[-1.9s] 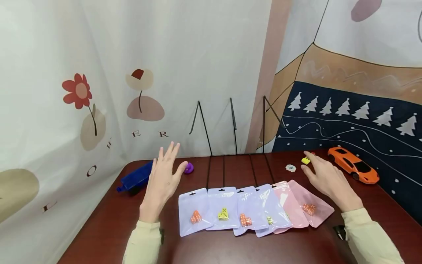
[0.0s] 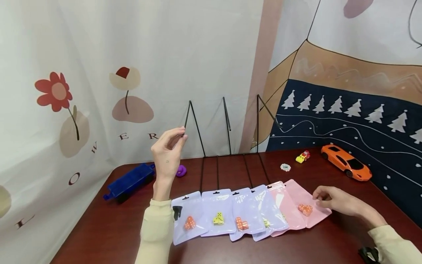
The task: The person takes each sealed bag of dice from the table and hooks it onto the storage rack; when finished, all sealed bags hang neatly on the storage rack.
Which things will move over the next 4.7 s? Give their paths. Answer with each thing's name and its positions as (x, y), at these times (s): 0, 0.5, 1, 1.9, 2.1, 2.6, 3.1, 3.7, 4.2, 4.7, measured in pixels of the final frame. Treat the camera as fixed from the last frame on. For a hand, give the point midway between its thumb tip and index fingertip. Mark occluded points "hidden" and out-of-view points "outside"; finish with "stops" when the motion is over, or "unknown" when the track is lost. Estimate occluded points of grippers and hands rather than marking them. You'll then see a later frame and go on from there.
pink bag of orange dice: (305, 204) (306, 203) (310, 198) (305, 170) (303, 164) (297, 161) (288, 156) (279, 150) (279, 146) (277, 142)
right hand: (309, 202) (315, 205) (321, 198) (318, 177) (316, 173) (310, 171) (302, 167) (293, 160) (291, 157) (287, 152)

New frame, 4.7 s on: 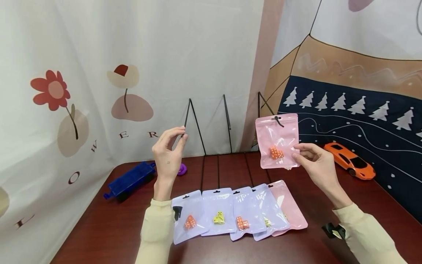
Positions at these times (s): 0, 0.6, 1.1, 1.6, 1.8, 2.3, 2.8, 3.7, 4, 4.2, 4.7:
pink bag of orange dice: (278, 141) (274, 136) (270, 131) (266, 126) (265, 124) (263, 121) (260, 118) (262, 115) (258, 114) stops
right hand: (289, 151) (285, 146) (281, 140) (276, 134) (275, 132) (273, 129) (269, 127) (274, 124) (275, 125) (275, 128) (281, 146)

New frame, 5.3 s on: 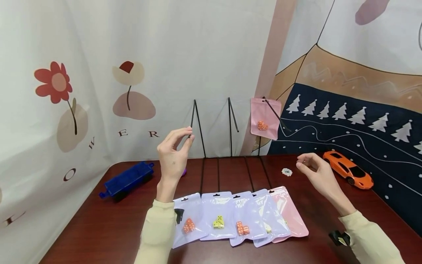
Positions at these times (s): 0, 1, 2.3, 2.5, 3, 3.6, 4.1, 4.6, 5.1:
right hand: (293, 161) (300, 183) (295, 205) (296, 207) (295, 211) (293, 216) (293, 224) (297, 223) (301, 218)

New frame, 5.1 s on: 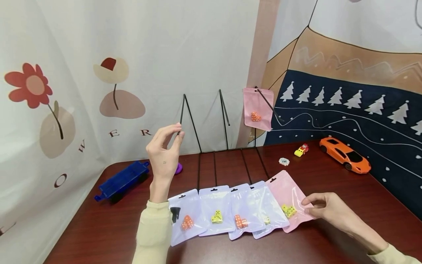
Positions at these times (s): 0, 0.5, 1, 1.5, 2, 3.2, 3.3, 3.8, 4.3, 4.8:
pink bag of yellow dice: (289, 201) (289, 194) (289, 188) (287, 182) (286, 177) (284, 163) (282, 161) (286, 152) (285, 150) (284, 147)
right hand: (299, 209) (300, 203) (300, 197) (301, 195) (300, 192) (297, 179) (295, 178) (297, 170) (296, 167) (294, 165)

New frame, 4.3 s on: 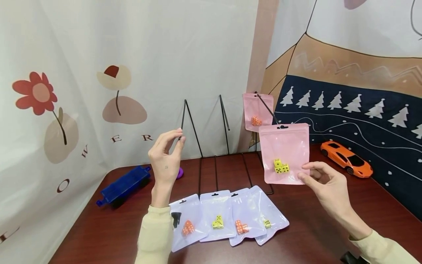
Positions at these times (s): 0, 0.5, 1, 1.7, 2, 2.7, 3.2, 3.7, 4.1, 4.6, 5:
pink bag of yellow dice: (285, 154) (284, 151) (280, 147) (275, 141) (273, 140) (269, 134) (269, 132) (267, 130) (268, 129) (265, 126) (263, 123)
right hand: (296, 171) (294, 168) (291, 164) (284, 156) (282, 155) (277, 149) (275, 146) (274, 144) (274, 143) (271, 140) (269, 137)

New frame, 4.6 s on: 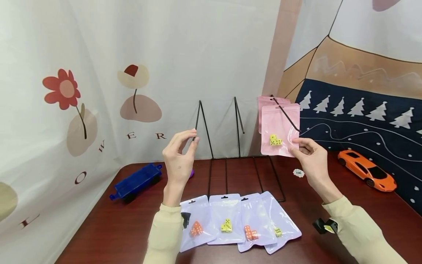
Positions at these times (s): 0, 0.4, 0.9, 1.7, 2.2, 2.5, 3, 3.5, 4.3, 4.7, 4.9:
pink bag of yellow dice: (280, 130) (278, 127) (276, 124) (276, 123) stops
right hand: (285, 145) (284, 142) (280, 138) (283, 136) (289, 135) (291, 135) (279, 146) (275, 164) (280, 191) (281, 200) (282, 204)

